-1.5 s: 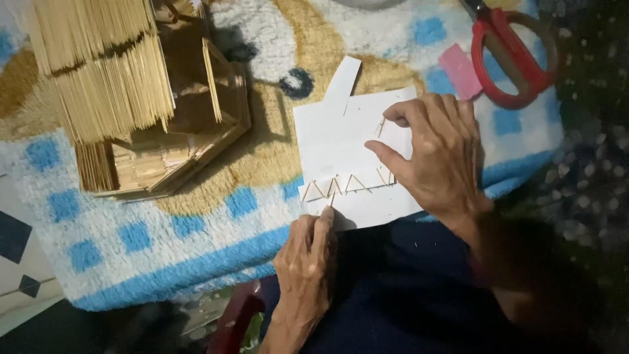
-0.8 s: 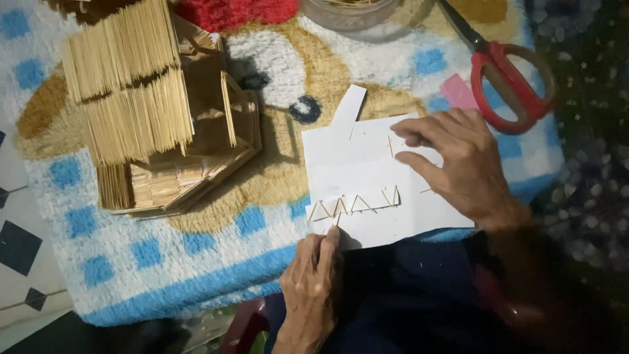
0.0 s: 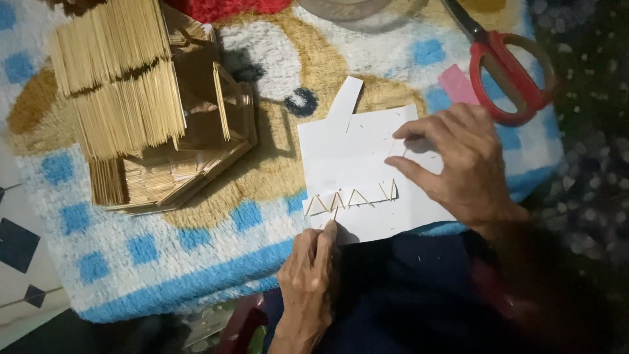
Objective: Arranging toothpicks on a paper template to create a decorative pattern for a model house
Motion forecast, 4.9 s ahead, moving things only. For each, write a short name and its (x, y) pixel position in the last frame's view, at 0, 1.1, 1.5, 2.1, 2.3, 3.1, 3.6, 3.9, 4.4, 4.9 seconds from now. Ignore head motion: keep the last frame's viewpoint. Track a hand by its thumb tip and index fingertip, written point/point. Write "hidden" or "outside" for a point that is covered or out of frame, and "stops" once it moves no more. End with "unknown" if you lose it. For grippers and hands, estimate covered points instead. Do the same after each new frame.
short toothpick piece: (405, 150) (398, 149) (388, 168) (373, 199) (370, 201) (362, 200) stops
right hand: (385, 162)/(402, 137) (409, 136)/(415, 142) (405, 162)/(409, 160) (391, 182)/(380, 188) (383, 178)/(379, 186) (379, 180)/(375, 188) (376, 181)/(375, 187) (371, 185)/(379, 190) (377, 177)/(383, 190) (373, 176)/(382, 190)

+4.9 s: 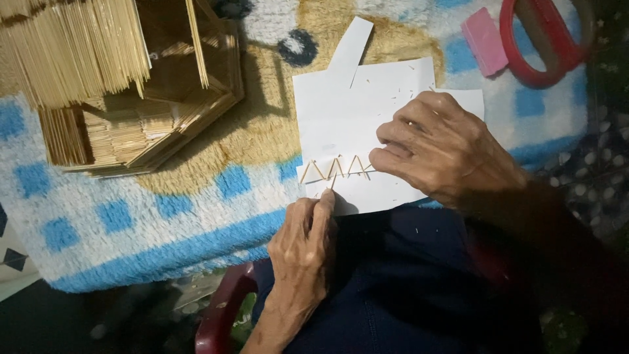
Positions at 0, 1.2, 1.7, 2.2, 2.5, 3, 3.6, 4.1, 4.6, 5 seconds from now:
short toothpick piece: (368, 167) (379, 116) (373, 115) (390, 110) (403, 100) (412, 95) (412, 95) (411, 91) (410, 88) (408, 84)
right hand: (384, 137)/(393, 153) (388, 107)/(394, 98) (375, 104)/(377, 111) (391, 111)/(387, 100) (401, 101)/(399, 93) (422, 87)/(425, 78) (415, 104)/(425, 94) (405, 98)/(412, 78) (401, 99)/(414, 75) (401, 101)/(412, 69)

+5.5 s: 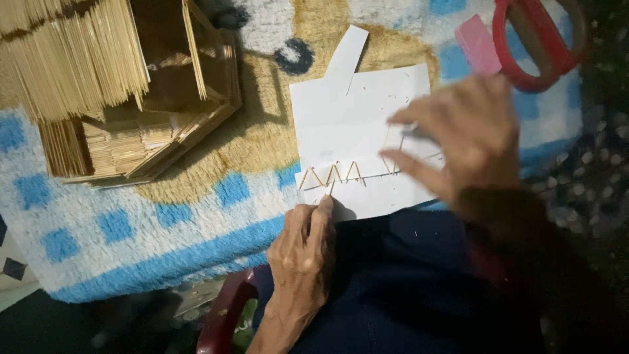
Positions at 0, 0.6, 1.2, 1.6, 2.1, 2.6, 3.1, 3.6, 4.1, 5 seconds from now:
short toothpick piece: (385, 138) (372, 168) stops
right hand: (377, 144)/(400, 122) (362, 174)/(383, 156) (364, 172)/(381, 152) (365, 173)/(382, 154) (369, 178)/(380, 155) (353, 182)/(369, 150) (355, 177)/(372, 149) (358, 185)/(371, 155) (444, 165)/(454, 161) outside

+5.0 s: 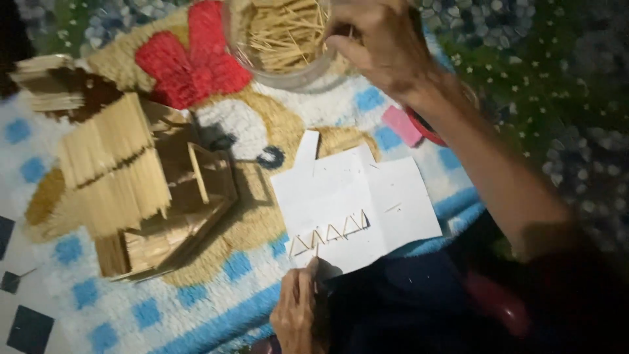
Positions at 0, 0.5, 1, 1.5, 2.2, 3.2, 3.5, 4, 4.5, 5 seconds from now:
whole toothpick: (316, 250) (317, 250) (315, 247) (312, 244) (312, 245) (315, 247) (298, 254) (286, 261) (300, 177) (323, 130)
left hand: (310, 276)/(314, 263) (310, 271)/(315, 268) (308, 273)/(312, 259) (311, 267)/(310, 255) (309, 266)/(310, 255) (305, 273)/(312, 259) (289, 275)/(286, 264) (279, 283)/(280, 271) (279, 188)/(284, 182) (306, 127)/(305, 129)
right hand: (327, 37)/(330, 43) (311, 33)/(311, 44) (333, 116)/(333, 114) (371, 239)/(365, 225) (366, 238)/(357, 229) (363, 235)/(354, 230) (364, 235)/(355, 231) (366, 237)/(357, 233) (365, 238)/(360, 237) (367, 236)/(359, 230)

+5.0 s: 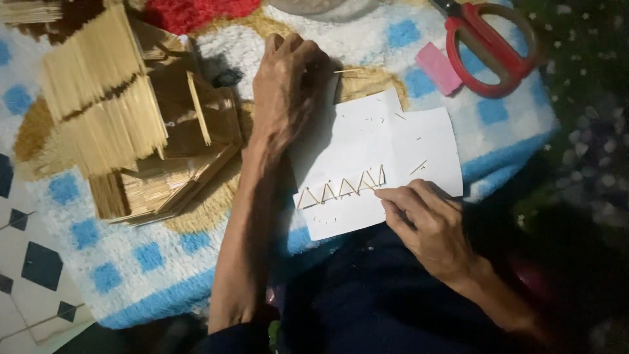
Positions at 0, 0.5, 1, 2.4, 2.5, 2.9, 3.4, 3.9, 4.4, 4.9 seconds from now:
whole toothpick: (345, 72) (335, 64) (333, 61) (330, 59) (329, 58) (332, 55) stops
whole toothpick: (370, 185) (365, 185) (364, 183) (365, 183) (364, 182) (365, 183) (365, 182) (368, 185) (373, 186) (393, 180)
left hand: (325, 67)/(325, 70) (317, 65)/(313, 63) (316, 64)/(314, 62) (311, 57)/(313, 58) (313, 59)/(316, 60) (311, 62)/(318, 59) (312, 67)/(317, 66) (311, 62)/(316, 58) stops
right hand: (385, 198)/(378, 192) (382, 193)/(376, 189) (381, 193)/(372, 186) (379, 195)/(373, 187) (378, 195)/(372, 186) (379, 195)/(373, 187) (379, 193)/(372, 186) (380, 199)/(379, 191) (383, 203)/(381, 191) (401, 199)/(407, 183)

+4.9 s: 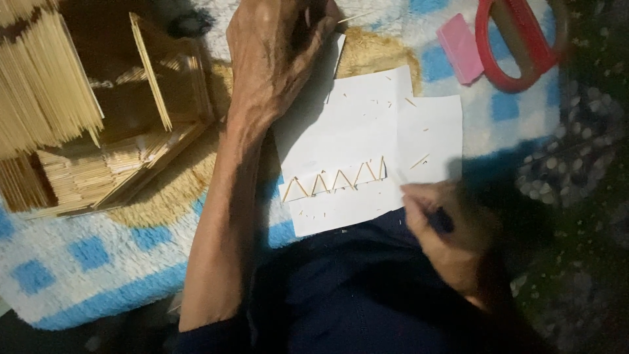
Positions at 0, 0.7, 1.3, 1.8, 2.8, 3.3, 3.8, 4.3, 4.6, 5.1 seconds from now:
whole toothpick: (395, 180) (398, 173) (397, 177) (394, 179) (368, 177) (366, 179) (369, 181) (373, 175) (355, 183) (369, 161)
left hand: (321, 20)/(323, 14) (320, 18)/(320, 14) (320, 17)/(315, 14) (321, 20)/(312, 11) (325, 18)/(308, 12) (317, 20)/(306, 22) (321, 21)/(308, 16) (318, 19)/(324, 18) (317, 24)/(333, 20) (321, 19)/(330, 19)
right hand: (401, 201)/(413, 187) (424, 178)/(420, 186) (414, 185)/(423, 192) (413, 185)/(422, 194) (379, 175)/(390, 178) (380, 177)/(390, 179) (388, 184)/(379, 175) (393, 178)/(396, 170) (373, 176)/(373, 173) (390, 161)/(400, 150)

